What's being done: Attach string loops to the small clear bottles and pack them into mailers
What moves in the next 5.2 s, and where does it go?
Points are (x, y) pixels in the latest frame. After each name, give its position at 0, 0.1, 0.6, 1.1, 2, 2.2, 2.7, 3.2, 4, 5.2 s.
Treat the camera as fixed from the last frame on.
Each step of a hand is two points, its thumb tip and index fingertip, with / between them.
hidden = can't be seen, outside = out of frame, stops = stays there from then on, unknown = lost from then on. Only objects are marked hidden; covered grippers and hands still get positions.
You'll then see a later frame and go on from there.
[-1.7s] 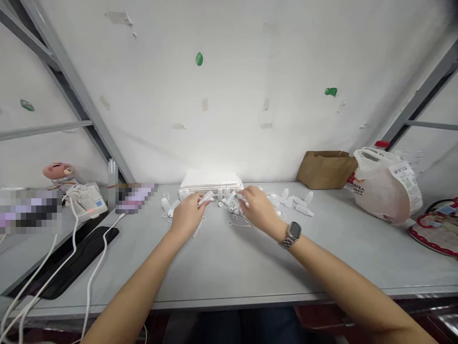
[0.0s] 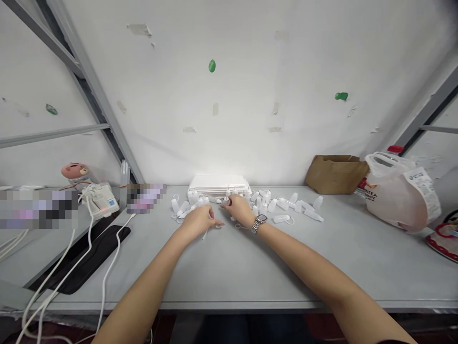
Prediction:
small clear bottle: (313, 214) (313, 214) (313, 214) (313, 214) (310, 214) (282, 204) (251, 213) (248, 212) stops
white cap with string loop: hidden hidden hidden hidden (234, 216) (234, 216) (237, 218) (235, 216) (236, 208) (238, 208)
left hand: (223, 222)/(212, 220) (225, 225)/(213, 221) (225, 225)/(215, 223) (225, 220)/(213, 223) (224, 213)/(221, 215) (235, 220)/(235, 218) (237, 226)/(238, 226) (237, 219)/(236, 218) (235, 207)/(238, 204) (238, 211)/(240, 206)
right hand: (223, 204)/(228, 204) (223, 204)/(229, 204) (221, 200)/(224, 200) (214, 203)/(221, 193) (304, 218)/(305, 218) (282, 209)/(277, 196) (252, 208)/(253, 208) (250, 211)/(251, 209) (247, 217)/(252, 214) (242, 221)/(250, 220)

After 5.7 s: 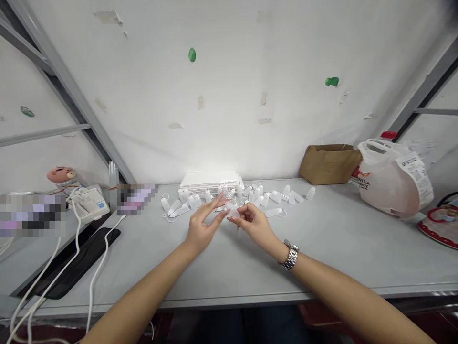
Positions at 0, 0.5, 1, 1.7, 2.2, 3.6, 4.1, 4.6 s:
left hand: (225, 211)/(225, 195) (228, 208)/(230, 204) (227, 209)/(228, 211) (222, 203)/(228, 203) (228, 211)/(228, 206) (222, 202)/(231, 205) (227, 207)/(236, 210) (223, 204)/(230, 206)
right hand: (231, 217)/(239, 215) (230, 220)/(238, 218) (233, 218)/(235, 224) (233, 220)/(233, 212) (232, 224)/(232, 218) (232, 216)/(231, 224) (234, 217)/(236, 229) (226, 220)/(228, 222)

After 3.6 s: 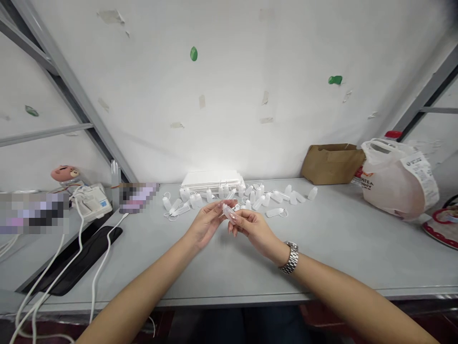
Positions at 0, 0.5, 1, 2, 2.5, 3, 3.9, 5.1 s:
left hand: (223, 202)/(232, 205) (229, 207)/(237, 209) (225, 204)/(231, 205) (228, 205)/(233, 210) (226, 204)/(239, 204) (225, 212)/(229, 213) (221, 214)/(229, 221) (231, 210)/(235, 210)

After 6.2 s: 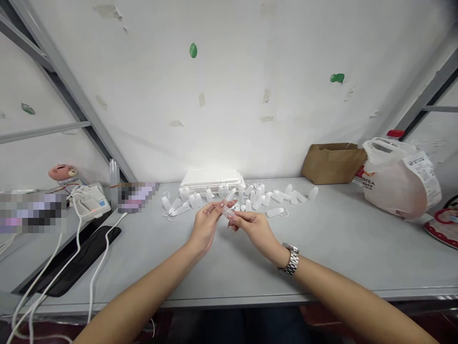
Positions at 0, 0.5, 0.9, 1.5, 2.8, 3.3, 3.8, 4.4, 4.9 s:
left hand: (224, 202)/(228, 206) (226, 202)/(234, 203) (225, 202)/(231, 203) (223, 206)/(233, 205) (224, 203)/(229, 203) (225, 203)/(235, 209) (226, 203)/(232, 203) (226, 205)/(236, 211) (223, 203)/(225, 203)
right hand: (230, 216)/(227, 223) (235, 212)/(231, 219) (228, 222)/(230, 229) (232, 215)/(228, 227) (231, 216)/(228, 227) (234, 216)/(233, 229) (228, 221)/(226, 221) (234, 216)/(235, 230) (230, 219)/(226, 219)

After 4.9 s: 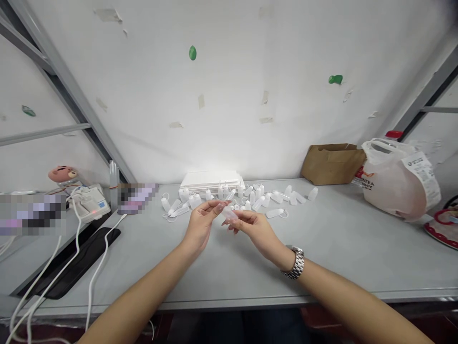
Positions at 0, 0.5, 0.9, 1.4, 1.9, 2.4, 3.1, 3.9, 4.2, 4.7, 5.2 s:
small clear bottle: (230, 214) (228, 216) (231, 208) (233, 210) (233, 212) (234, 206) (230, 219) stops
left hand: (223, 204)/(225, 204) (223, 206)/(232, 210) (220, 201)/(233, 203) (218, 215)/(226, 221) (222, 218)/(228, 223) (219, 208)/(228, 212) (225, 207)/(235, 211) (223, 204)/(230, 208) (223, 203)/(233, 211) (222, 204)/(227, 203) (224, 203)/(234, 208)
right hand: (229, 220)/(225, 220) (235, 217)/(233, 230) (233, 217)/(231, 220) (237, 219)/(234, 211) (241, 220)/(235, 207) (236, 212)/(231, 220) (235, 219)/(230, 229) (230, 218)/(232, 234) (235, 216)/(228, 228) (228, 222)/(226, 222) (233, 217)/(232, 227)

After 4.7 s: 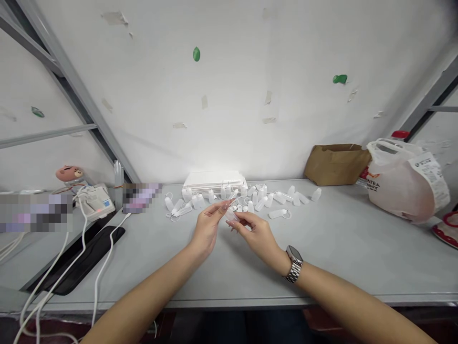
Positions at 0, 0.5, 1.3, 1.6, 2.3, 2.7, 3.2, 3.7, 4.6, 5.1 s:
small clear bottle: (231, 215) (232, 216) (233, 211) (234, 212) (233, 213) (235, 210) (252, 195) (249, 196) (237, 204) (235, 206)
white cap with string loop: (228, 208) (227, 210) (230, 203) (231, 203) (228, 207) (232, 201) (246, 203) (245, 204) (217, 199) (223, 205)
left hand: (225, 204)/(230, 203) (227, 203)/(237, 208) (219, 198)/(234, 199) (216, 196)/(228, 194) (224, 202)/(233, 207) (205, 191)/(226, 196) (195, 187)/(216, 188) (192, 184)/(213, 184) (219, 200)/(220, 197) (223, 206)/(227, 202)
right hand: (231, 222)/(229, 222) (236, 217)/(235, 227) (238, 212)/(232, 221) (238, 211)/(231, 222) (235, 215)/(231, 220) (241, 212)/(233, 221) (256, 198)/(249, 197) (254, 198)/(246, 201) (242, 208)/(239, 207) (241, 210)/(238, 206)

